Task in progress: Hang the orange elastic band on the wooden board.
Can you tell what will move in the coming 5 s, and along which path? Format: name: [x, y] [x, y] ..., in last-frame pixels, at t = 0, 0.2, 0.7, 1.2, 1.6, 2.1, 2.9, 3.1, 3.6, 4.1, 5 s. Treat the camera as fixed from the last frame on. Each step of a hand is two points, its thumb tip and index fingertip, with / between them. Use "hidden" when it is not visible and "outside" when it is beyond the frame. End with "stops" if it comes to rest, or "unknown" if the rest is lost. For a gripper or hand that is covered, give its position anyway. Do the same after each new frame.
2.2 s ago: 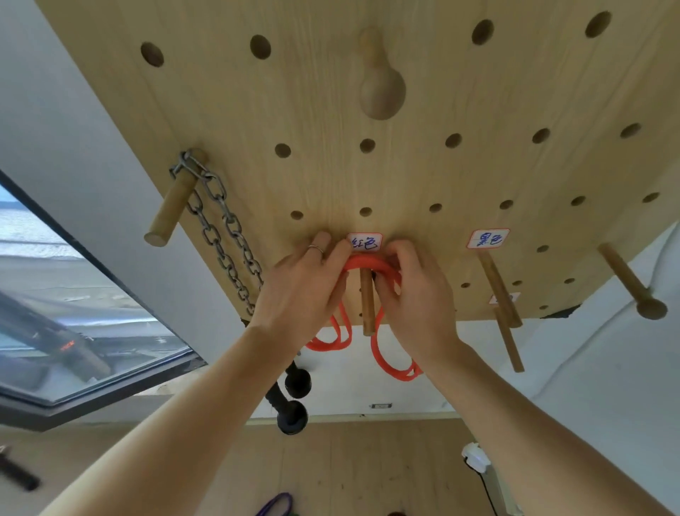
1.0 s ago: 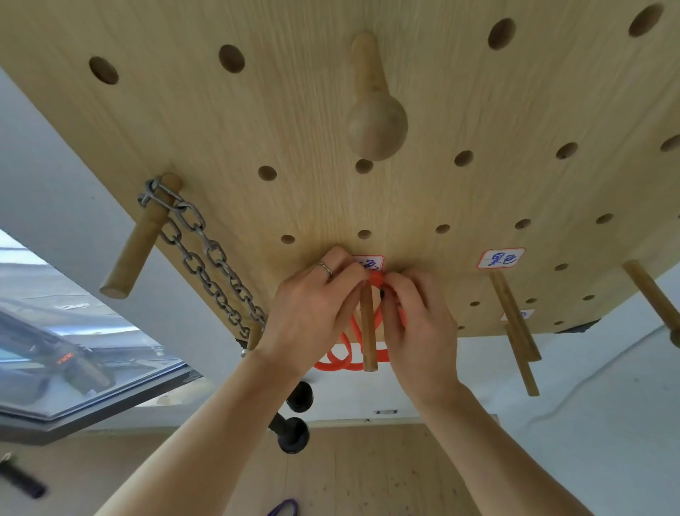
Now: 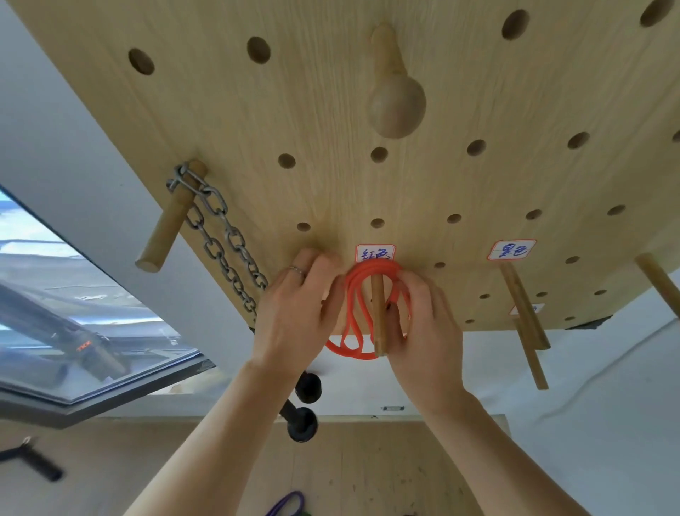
orange elastic band: [368, 300] [368, 303] [374, 292] [373, 296] [376, 293] [372, 296] [374, 297] [375, 296] [374, 298] [376, 298] [381, 303]
left hand: [338, 277]/[332, 270] [339, 308]/[319, 289] [339, 306]/[330, 302] [341, 302]/[327, 301] [355, 306]/[334, 309] [345, 311]/[329, 316] [333, 315]/[326, 312] [334, 316]/[325, 312] [344, 317]/[327, 319] [352, 326]/[332, 319] [383, 296]/[355, 271]
right hand: [386, 306]/[397, 278] [379, 330]/[389, 315] [352, 304]/[356, 304] [361, 291]/[366, 293] [362, 302]/[367, 302] [365, 315]/[365, 319] [370, 312]/[373, 313] [370, 312]/[371, 311] [362, 327]/[364, 331] [364, 332]/[362, 323] [409, 313]/[416, 302]

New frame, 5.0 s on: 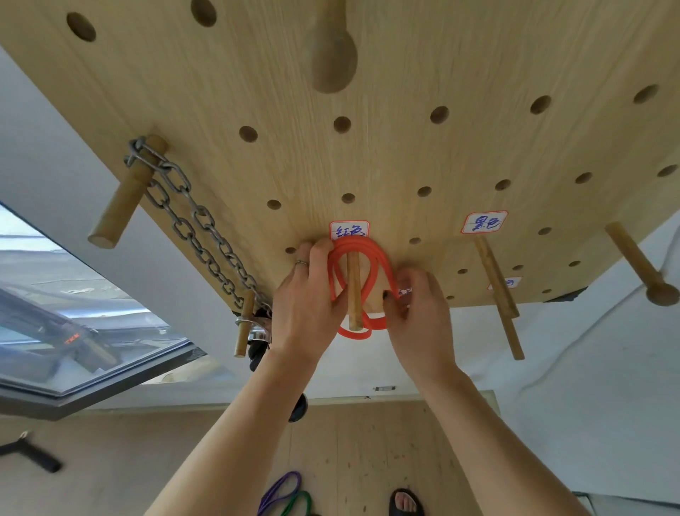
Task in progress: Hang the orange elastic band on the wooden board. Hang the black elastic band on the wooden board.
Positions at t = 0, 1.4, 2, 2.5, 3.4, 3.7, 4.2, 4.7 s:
left hand: [360, 273]/[331, 249] [354, 277]/[322, 248] [333, 258]/[343, 233] [333, 254]/[341, 245] outside outside outside outside
right hand: [388, 290]/[395, 279] [368, 292]/[395, 284] [378, 262]/[383, 257] [377, 264]/[387, 258] outside outside outside outside

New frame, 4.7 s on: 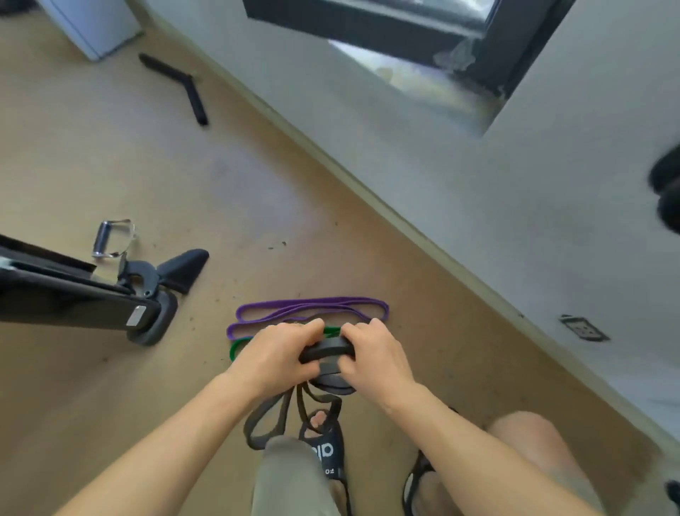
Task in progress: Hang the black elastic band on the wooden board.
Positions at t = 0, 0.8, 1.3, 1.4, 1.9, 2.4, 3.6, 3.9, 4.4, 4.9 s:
black elastic band: [321, 378] hidden hidden hidden hidden hidden hidden hidden hidden outside

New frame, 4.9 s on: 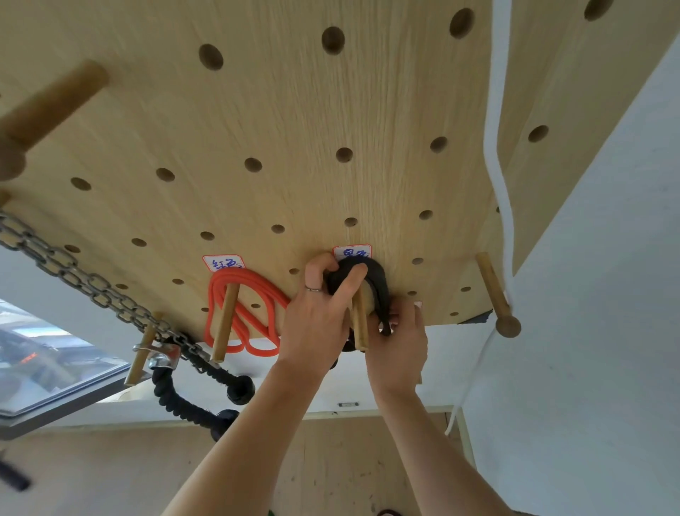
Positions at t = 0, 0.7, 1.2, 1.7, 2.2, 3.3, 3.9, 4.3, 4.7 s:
black elastic band: [363, 296] [365, 296] [350, 298] [355, 293] [353, 298] stops
left hand: [337, 308]/[356, 264] [342, 302]/[353, 260] [337, 299]/[316, 288] [347, 301]/[334, 303] [346, 308]/[326, 314] [321, 330]/[318, 329] [324, 327]/[319, 342] stops
right hand: [375, 312]/[384, 314] [359, 313]/[400, 301] [379, 283]/[378, 264] [376, 284]/[376, 267] [379, 283]/[377, 265] stops

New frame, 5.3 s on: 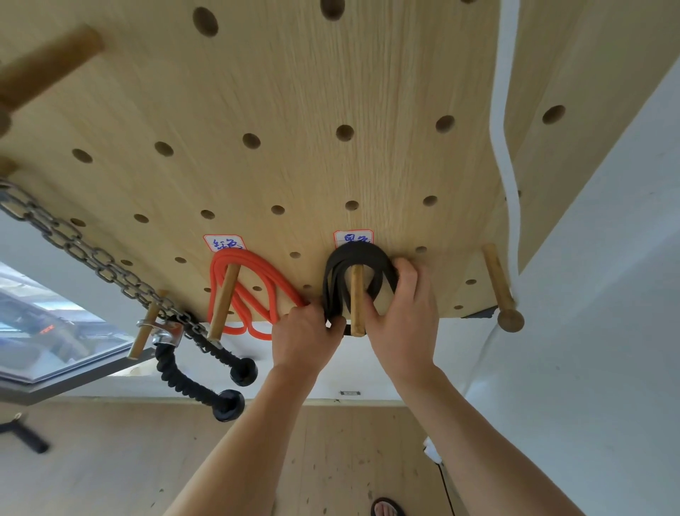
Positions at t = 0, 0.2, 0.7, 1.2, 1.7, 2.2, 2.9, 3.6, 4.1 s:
left hand: [332, 316]/[322, 332] [334, 314]/[322, 333] [334, 316]/[319, 333] [335, 313]/[324, 324] [334, 315]/[325, 317] [329, 315]/[319, 321] [340, 313]/[325, 319] [335, 297]/[317, 276] [338, 268]/[335, 253]
right hand: [361, 288]/[394, 263] [364, 307]/[388, 294] [340, 330]/[347, 317] [335, 311]/[347, 317] [340, 317]/[353, 318] [354, 317]/[358, 321] [343, 313]/[353, 323] [379, 302]/[387, 302] [383, 275]/[389, 269]

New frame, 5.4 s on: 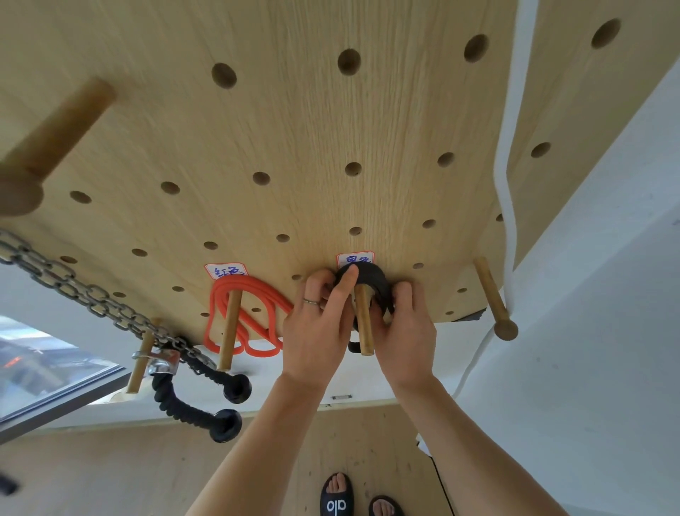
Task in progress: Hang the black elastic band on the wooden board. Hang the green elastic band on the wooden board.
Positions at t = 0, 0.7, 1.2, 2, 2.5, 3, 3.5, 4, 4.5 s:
green elastic band: outside outside outside outside outside outside [243, 515] [291, 415] [328, 381]
left hand: [345, 299]/[349, 266] [327, 328]/[322, 289] [171, 483]/[164, 480] outside outside outside outside outside/[218, 473] [299, 433]/[296, 412]
right hand: [375, 304]/[389, 302] [361, 338]/[390, 320] [252, 470]/[259, 457] outside outside outside outside [252, 503]/[247, 481] [338, 417]/[342, 408]

